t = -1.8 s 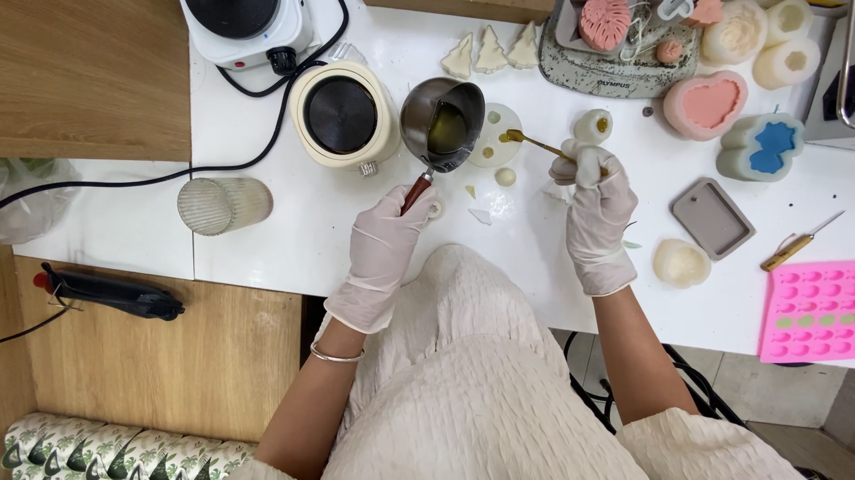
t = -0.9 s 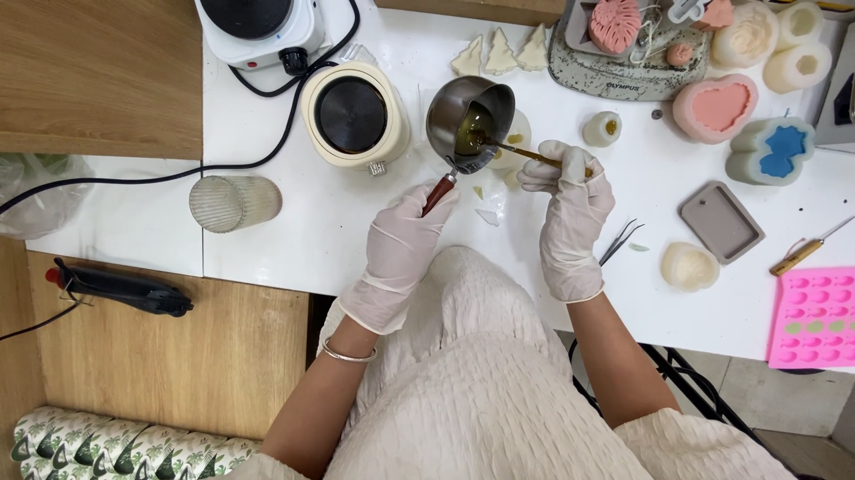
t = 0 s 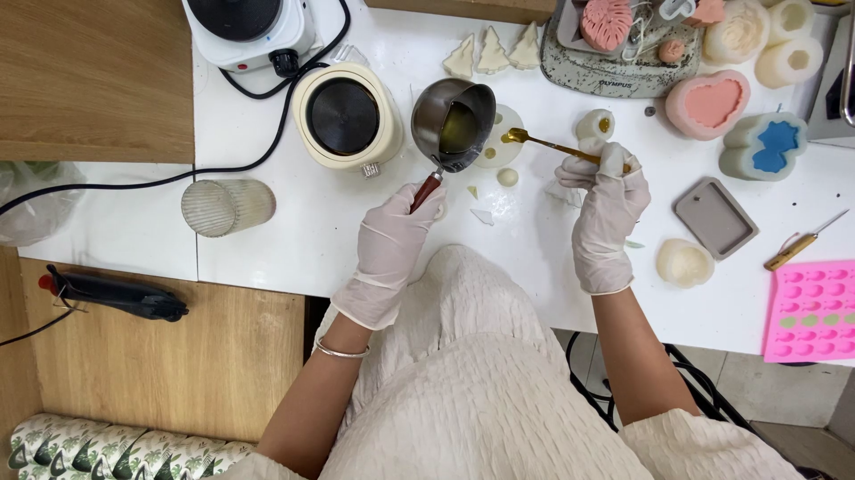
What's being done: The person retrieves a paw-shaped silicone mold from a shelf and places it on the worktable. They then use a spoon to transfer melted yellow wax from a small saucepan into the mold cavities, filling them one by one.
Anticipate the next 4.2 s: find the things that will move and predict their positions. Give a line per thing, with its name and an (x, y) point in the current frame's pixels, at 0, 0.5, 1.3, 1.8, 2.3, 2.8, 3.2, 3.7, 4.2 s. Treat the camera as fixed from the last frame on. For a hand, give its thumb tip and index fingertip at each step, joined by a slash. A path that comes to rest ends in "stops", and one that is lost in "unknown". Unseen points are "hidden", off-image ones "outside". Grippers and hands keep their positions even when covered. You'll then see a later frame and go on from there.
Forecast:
long gold spoon: (564, 151) (535, 150) (521, 158) (562, 150) (539, 152) (521, 151) (517, 156) (543, 157) (550, 152)
right hand: (615, 147)/(590, 149) (562, 180)/(564, 188) (573, 148)/(541, 155) (621, 146)/(593, 150) (566, 173)/(564, 176) (564, 154)/(540, 150) (559, 150)/(531, 153) (599, 150)/(568, 154) (582, 158)/(569, 155)

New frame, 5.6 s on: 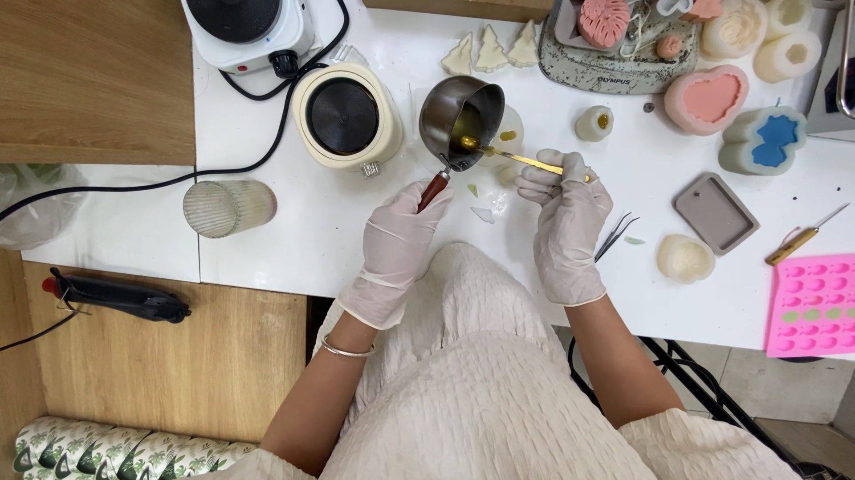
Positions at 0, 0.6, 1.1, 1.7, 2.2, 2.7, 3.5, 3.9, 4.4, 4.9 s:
long gold spoon: (525, 160) (553, 154) (529, 152) (516, 157) (557, 152) (541, 152) (523, 155) (525, 161) (562, 152) (530, 152)
right hand: (579, 151)/(546, 157) (589, 159)/(571, 156) (554, 186)/(548, 180) (565, 148)/(536, 154) (613, 147)/(584, 151) (565, 173)/(560, 177) (567, 153)/(540, 152) (577, 151)/(547, 157) (609, 149)/(584, 152) (551, 188)/(550, 195)

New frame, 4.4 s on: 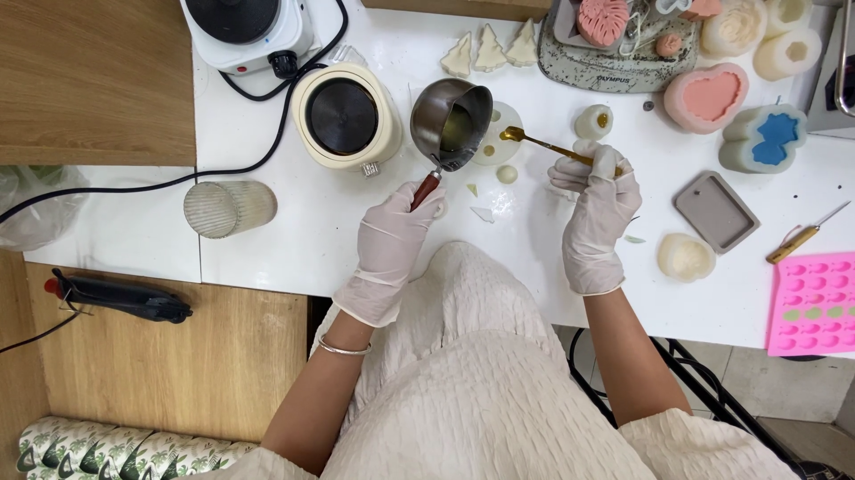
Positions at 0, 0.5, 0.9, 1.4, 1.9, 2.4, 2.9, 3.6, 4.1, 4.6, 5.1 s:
long gold spoon: (561, 152) (530, 152) (524, 155) (521, 163) (562, 149) (528, 152) (519, 152) (562, 149) (535, 153) (522, 157) (557, 154)
right hand: (608, 148)/(583, 151) (550, 187)/(549, 195) (566, 155)/(542, 154) (574, 154)/(543, 161) (609, 148)/(584, 149) (546, 184)/(548, 195) (563, 150)/(537, 151) (611, 147)/(585, 149) (571, 171)/(559, 165) (569, 155)/(543, 155) (613, 151)/(583, 153)

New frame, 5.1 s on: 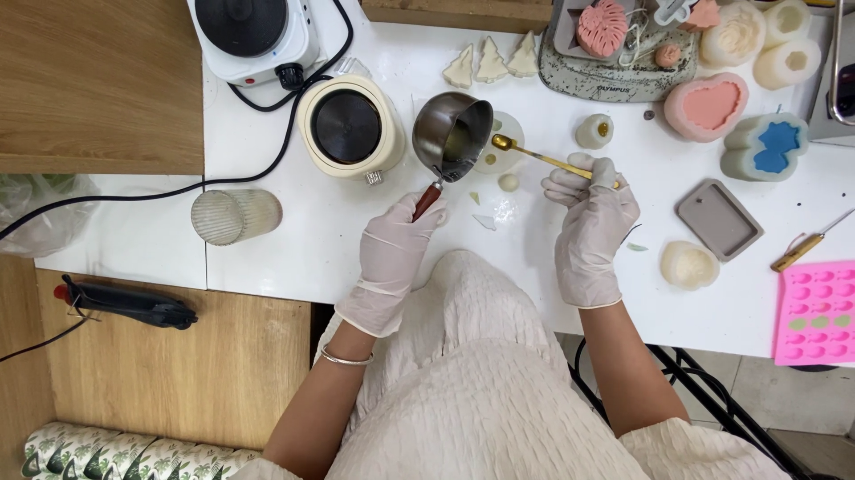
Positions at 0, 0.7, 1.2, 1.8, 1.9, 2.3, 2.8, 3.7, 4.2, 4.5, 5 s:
small steel saucepan with wooden handle: (450, 139) (451, 140) (459, 143) (455, 145) (448, 150) (445, 157) (456, 164) (420, 168) (414, 148) (436, 148) (462, 149)
long gold spoon: (553, 163) (536, 160) (521, 168) (551, 173) (557, 170) (547, 163) (519, 194) (501, 211) (552, 156) (541, 153) (522, 172)
left hand: (444, 211)/(432, 194) (444, 211)/(432, 195) (449, 215)/(437, 195) (450, 217)/(437, 199) (446, 220)/(433, 202) (447, 226)/(431, 217) (449, 233)/(436, 231) (408, 234)/(404, 227) (418, 214)/(417, 209) (442, 216)/(428, 199) (463, 221)/(447, 221)
right hand: (608, 160)/(579, 162) (564, 189)/(559, 194) (566, 173)/(541, 171) (601, 171)/(572, 173) (609, 168)/(581, 171) (575, 182)/(570, 177) (568, 202)/(546, 194) (552, 217)/(524, 214) (599, 150)/(578, 152) (567, 178)/(567, 178) (567, 171)/(540, 165)

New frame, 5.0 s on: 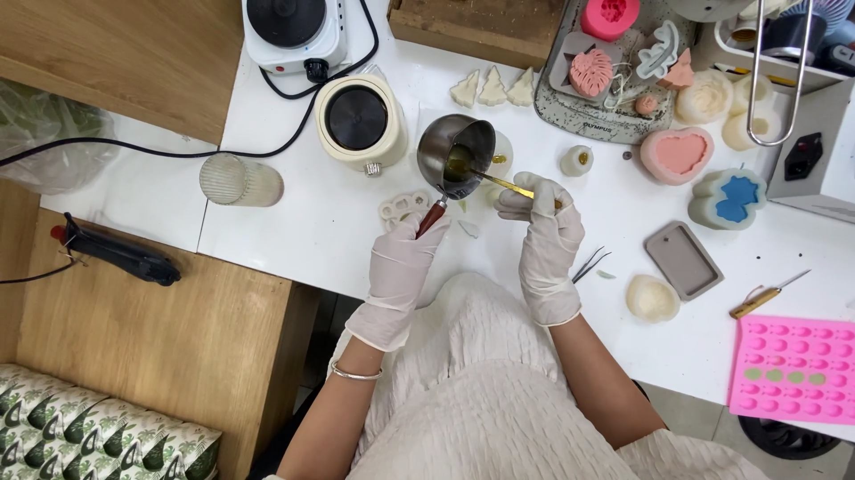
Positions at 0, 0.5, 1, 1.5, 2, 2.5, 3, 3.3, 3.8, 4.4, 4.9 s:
small steel saucepan with wooden handle: (454, 159) (455, 158) (426, 153) (431, 154) (442, 154) (436, 155) (426, 156) (429, 154) (433, 155) (429, 165) (385, 197)
long gold spoon: (506, 184) (502, 190) (534, 174) (517, 170) (494, 179) (509, 185) (528, 172) (522, 170) (481, 181) (528, 188) (538, 188)
left hand: (446, 225)/(431, 225) (444, 225)/(431, 222) (423, 216)/(410, 207) (426, 219)/(415, 211) (436, 221)/(424, 218) (432, 219)/(419, 214) (423, 219)/(412, 215) (424, 219)/(414, 214) (427, 222)/(416, 215) (427, 234)/(415, 225) (392, 272)/(384, 262)
right hand: (546, 187)/(523, 182) (549, 183)/(520, 186) (580, 171)/(559, 175) (540, 192)/(536, 187) (533, 178)/(512, 175) (557, 178)/(531, 182) (562, 171)/(546, 170) (546, 188)/(541, 179) (522, 180)/(500, 177) (578, 186)/(551, 187) (572, 201)/(561, 192)

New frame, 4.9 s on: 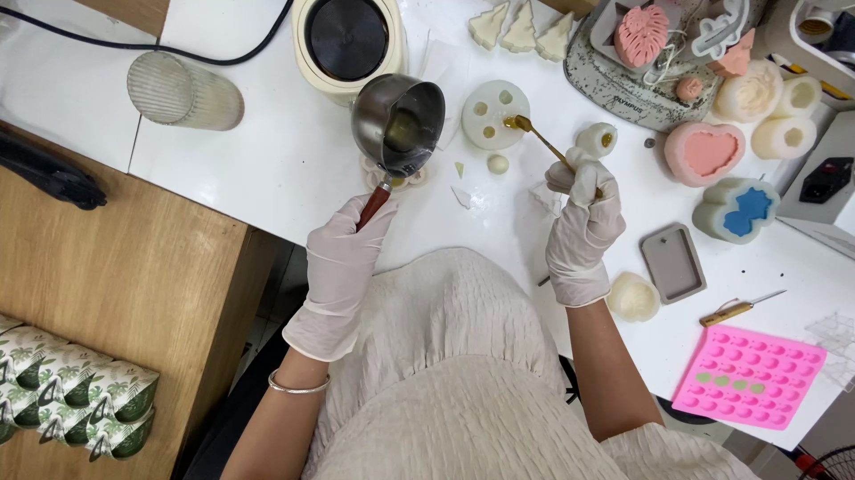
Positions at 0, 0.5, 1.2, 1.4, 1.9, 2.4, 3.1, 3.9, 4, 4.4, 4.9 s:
small steel saucepan with wooden handle: (397, 129) (366, 146) (338, 145) (343, 144) (331, 144) (326, 142) (349, 143) (340, 138) (332, 137) (319, 134) (324, 135)
long gold spoon: (554, 152) (450, 176) (399, 175) (402, 177) (445, 171) (453, 165) (406, 176) (428, 167) (439, 165) (447, 165) (441, 161)
left hand: (391, 212)/(381, 200) (357, 224)/(348, 212) (330, 227)/(326, 213) (335, 223)/(329, 209) (328, 216)/(325, 205) (324, 216)/(320, 206) (341, 219)/(335, 206) (336, 214)/(329, 202) (330, 213)/(325, 201) (319, 210)/(314, 198) (322, 211)/(318, 200)
right hand: (588, 171)/(575, 160) (507, 179)/(482, 175) (445, 171)/(420, 171) (452, 172)/(426, 175) (491, 171)/(469, 173) (490, 167)/(475, 167) (447, 179)/(429, 174) (477, 164)/(451, 165) (485, 163)/(460, 164) stops

